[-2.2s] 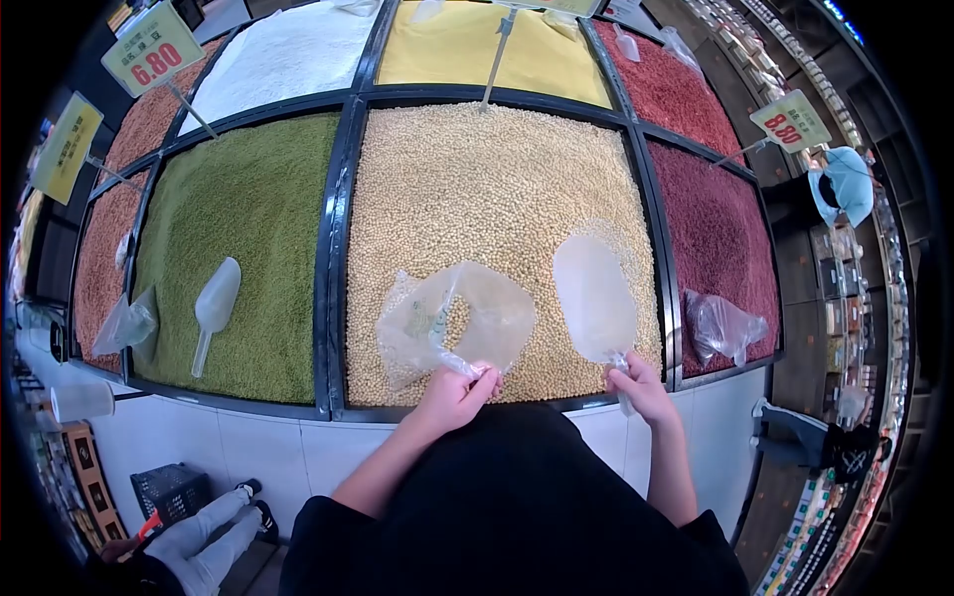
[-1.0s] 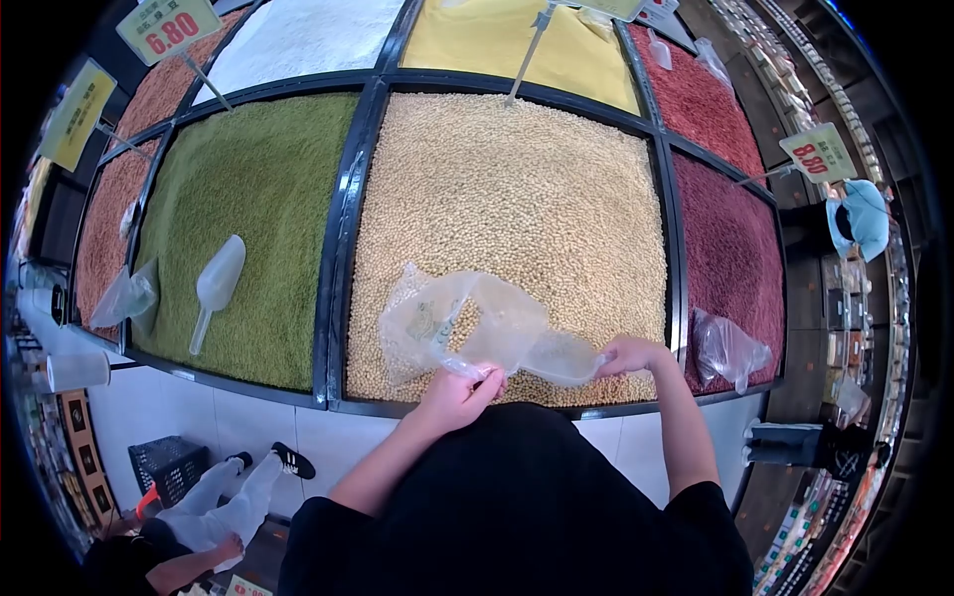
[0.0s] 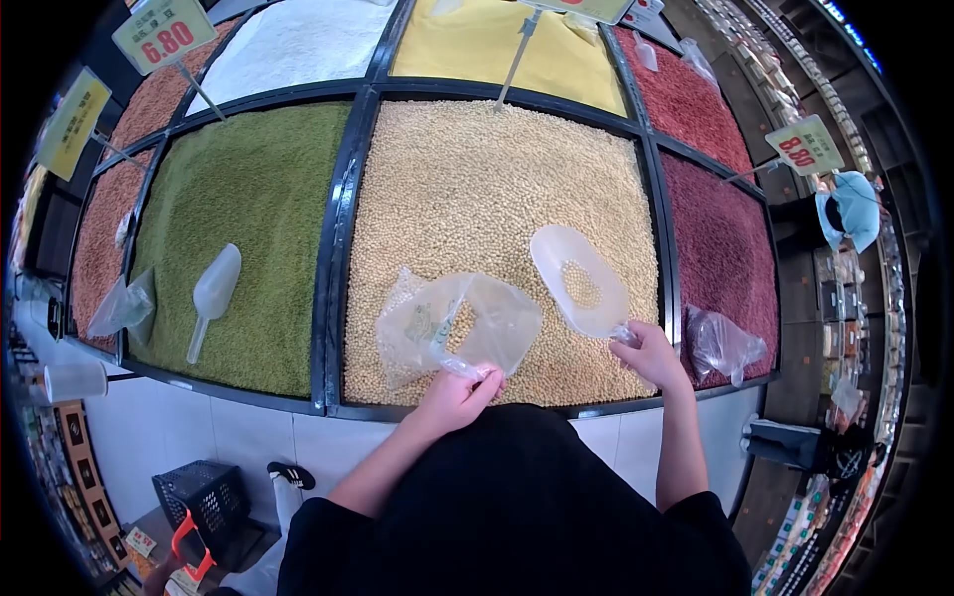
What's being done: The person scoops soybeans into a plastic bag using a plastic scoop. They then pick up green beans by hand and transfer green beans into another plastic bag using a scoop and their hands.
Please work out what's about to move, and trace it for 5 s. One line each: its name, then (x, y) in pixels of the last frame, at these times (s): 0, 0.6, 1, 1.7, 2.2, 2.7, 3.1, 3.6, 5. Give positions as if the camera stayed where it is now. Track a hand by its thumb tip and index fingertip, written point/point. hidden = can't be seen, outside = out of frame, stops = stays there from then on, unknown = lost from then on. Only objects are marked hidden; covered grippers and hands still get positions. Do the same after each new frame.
translucent plastic scoop: (583, 285) (561, 350) (529, 321) (621, 339) (602, 327) (582, 288) (574, 254) (595, 247) (627, 268)
clear plastic bag of soybeans: (458, 328) (439, 329) (444, 332) (456, 329) stops
right hand: (613, 346)/(615, 341) (635, 398)/(633, 385) (587, 366)/(596, 344) (607, 379)/(603, 389) (584, 363)/(581, 372) (566, 326)/(562, 336) (563, 296)/(560, 308) (582, 321)/(582, 327) (618, 296)/(612, 307)

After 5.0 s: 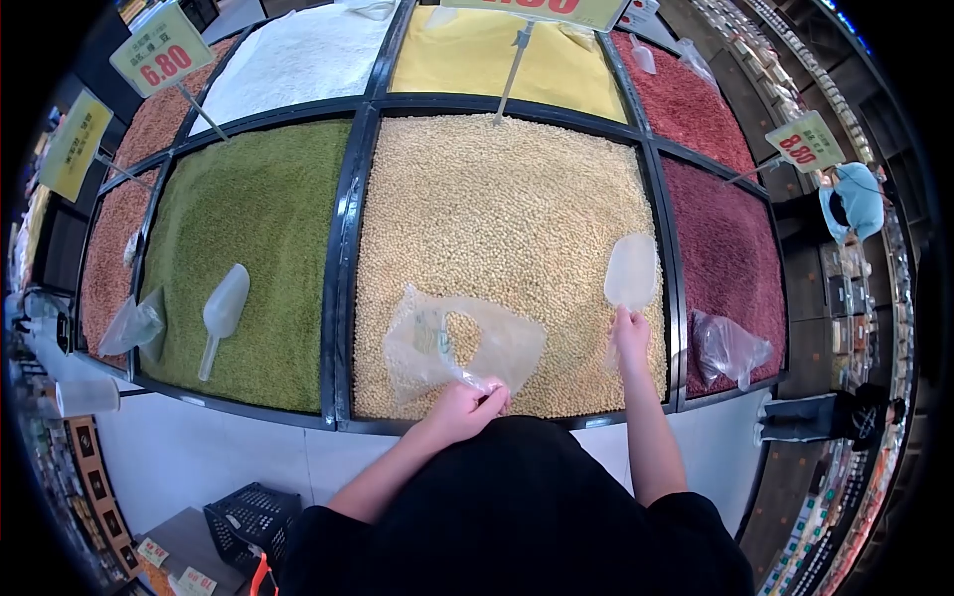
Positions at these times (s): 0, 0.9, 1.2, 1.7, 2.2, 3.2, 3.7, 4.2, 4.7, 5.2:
translucent plastic scoop: (630, 277) (592, 249) (589, 268) (541, 309) (537, 307) (547, 386) (528, 366) (544, 332) (593, 280) (574, 363)
clear plastic bag of soybeans: (461, 343) (464, 344) (465, 350) (451, 352) (461, 348) (465, 324) (465, 321) (468, 324) (478, 340) (457, 348)
left hand: (503, 392)/(501, 405) (506, 391)/(504, 406) (506, 401)/(504, 412) (502, 404)/(501, 419) (502, 409)/(505, 421) (464, 392)/(476, 410) (456, 388)/(473, 405) (466, 393)/(480, 410) (489, 396)/(499, 413) (500, 392)/(507, 411)
right hand: (622, 305)/(616, 316) (591, 295)/(583, 305) (592, 331)/(585, 338) (540, 397)/(551, 393) (554, 382)/(568, 372) (592, 402)/(599, 406) (572, 378)/(580, 384) (586, 360)/(588, 361) (622, 344)/(622, 337) (640, 394)/(638, 392)

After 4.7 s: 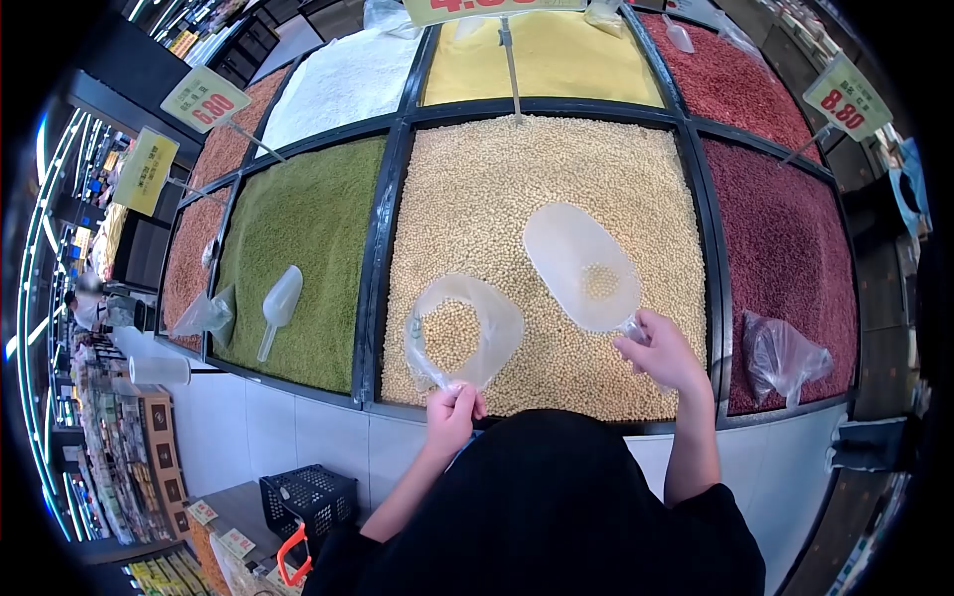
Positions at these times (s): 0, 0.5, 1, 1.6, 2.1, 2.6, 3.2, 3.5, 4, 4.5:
translucent plastic scoop: (586, 271) (543, 357) (483, 332) (578, 269) (555, 351) (531, 375) (549, 344) (555, 328) (562, 283) (567, 304)
clear plastic bag of soybeans: (462, 331) (440, 336) (443, 349) (465, 325) (453, 312) (454, 315) (457, 321) stops
left hand: (469, 385)/(479, 404) (480, 383)/(487, 403) (487, 387)/(493, 403) (469, 373)/(478, 391) (431, 361)/(445, 383) (441, 366)/(456, 386) (460, 378)/(471, 399) (463, 380)/(473, 401) (472, 384)/(482, 401) (463, 380)/(483, 395)
right hand: (618, 343)/(624, 335) (619, 399)/(621, 397) (541, 393)/(550, 378) (601, 359)/(597, 340) (601, 390)/(606, 392) (580, 392)/(590, 396) (594, 363)/(602, 367) (600, 352)/(606, 358) (600, 330)/(605, 332) (638, 364)/(636, 345)

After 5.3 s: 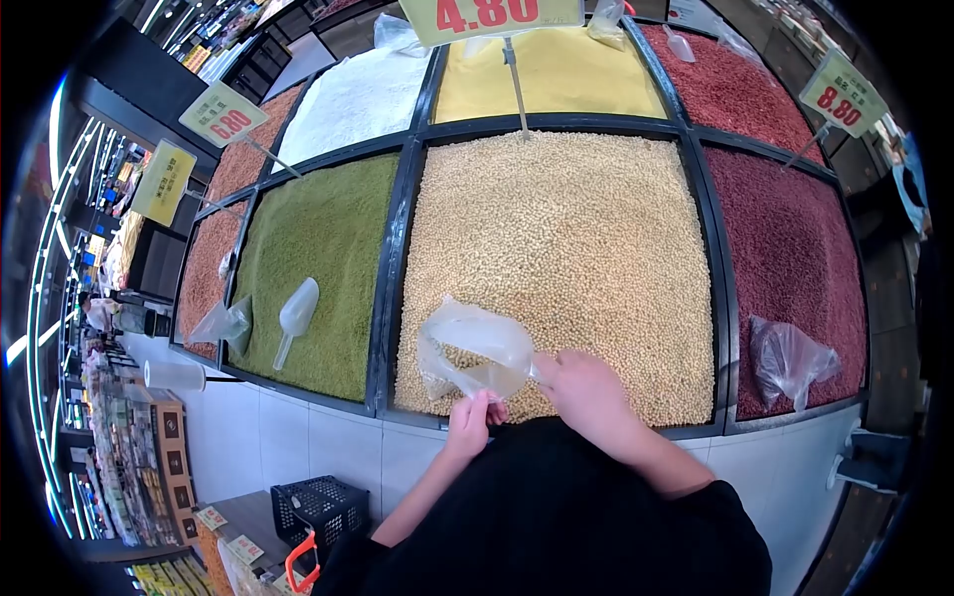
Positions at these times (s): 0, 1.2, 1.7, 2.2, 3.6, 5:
translucent plastic scoop: (492, 338) (536, 381) (542, 364) (556, 315) (509, 341) (630, 331)
clear plastic bag of soybeans: (459, 356) hidden (451, 333) (455, 337) (448, 357) (457, 342)
right hand: (548, 385)/(548, 367) (584, 401)/(590, 403) (590, 383)/(596, 385) (600, 355)/(603, 354) (569, 391)/(571, 381) (554, 401)/(572, 366)

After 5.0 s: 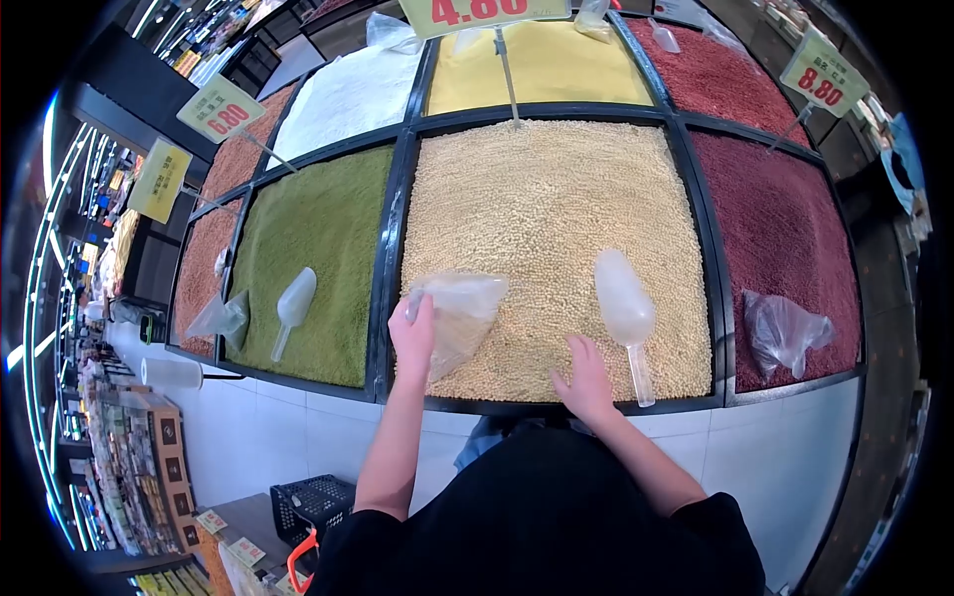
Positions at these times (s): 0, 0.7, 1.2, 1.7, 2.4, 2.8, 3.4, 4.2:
clear plastic bag of soybeans: (456, 319) (442, 327) (433, 327) stops
left hand: (432, 298)/(429, 297) (423, 382)/(421, 370) (364, 426)/(368, 420) (308, 426)/(311, 422) (259, 369)/(255, 360) (256, 339)/(250, 325) (266, 341)/(266, 336) (281, 349)/(274, 346)
right hand: (554, 374)/(571, 338) (438, 354)/(426, 312) (427, 348)/(416, 317) (328, 363)/(323, 337) (330, 357)/(330, 330) (332, 329)/(337, 307) (323, 284)/(334, 273) (314, 278)/(322, 266)

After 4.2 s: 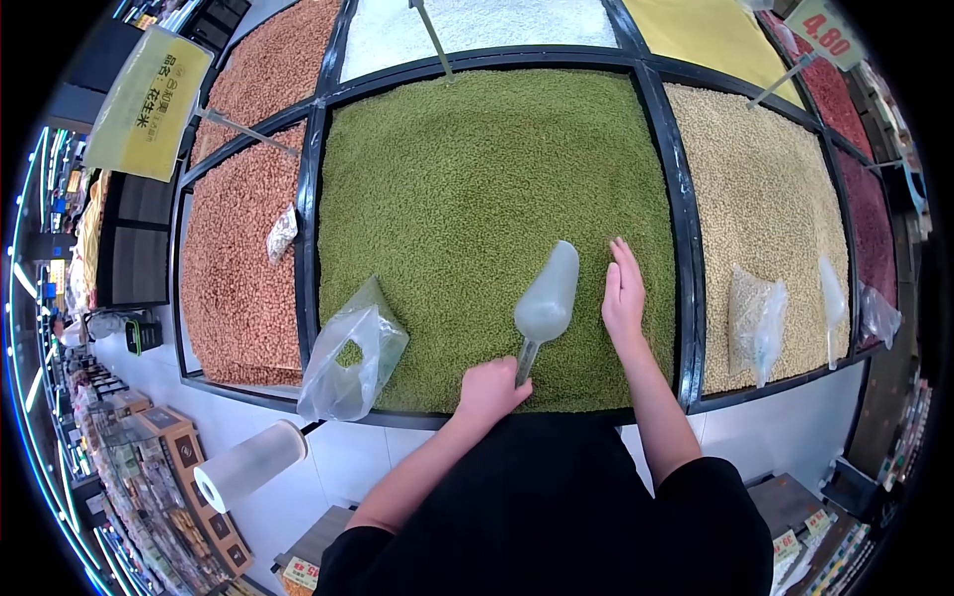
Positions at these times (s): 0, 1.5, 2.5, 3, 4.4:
translucent plastic scoop: (546, 301) (641, 245) stops
handful of green mung beans: hidden hidden hidden (513, 317) (510, 344)
left hand: (530, 382)/(507, 379) (461, 350)/(460, 333) (495, 302)/(509, 301) (485, 292)/(512, 299) (487, 317)/(526, 306)
right hand: (613, 266)/(614, 245) (629, 302)/(642, 286) (539, 286)/(518, 288) (489, 347)/(475, 327) (536, 298)/(517, 304)

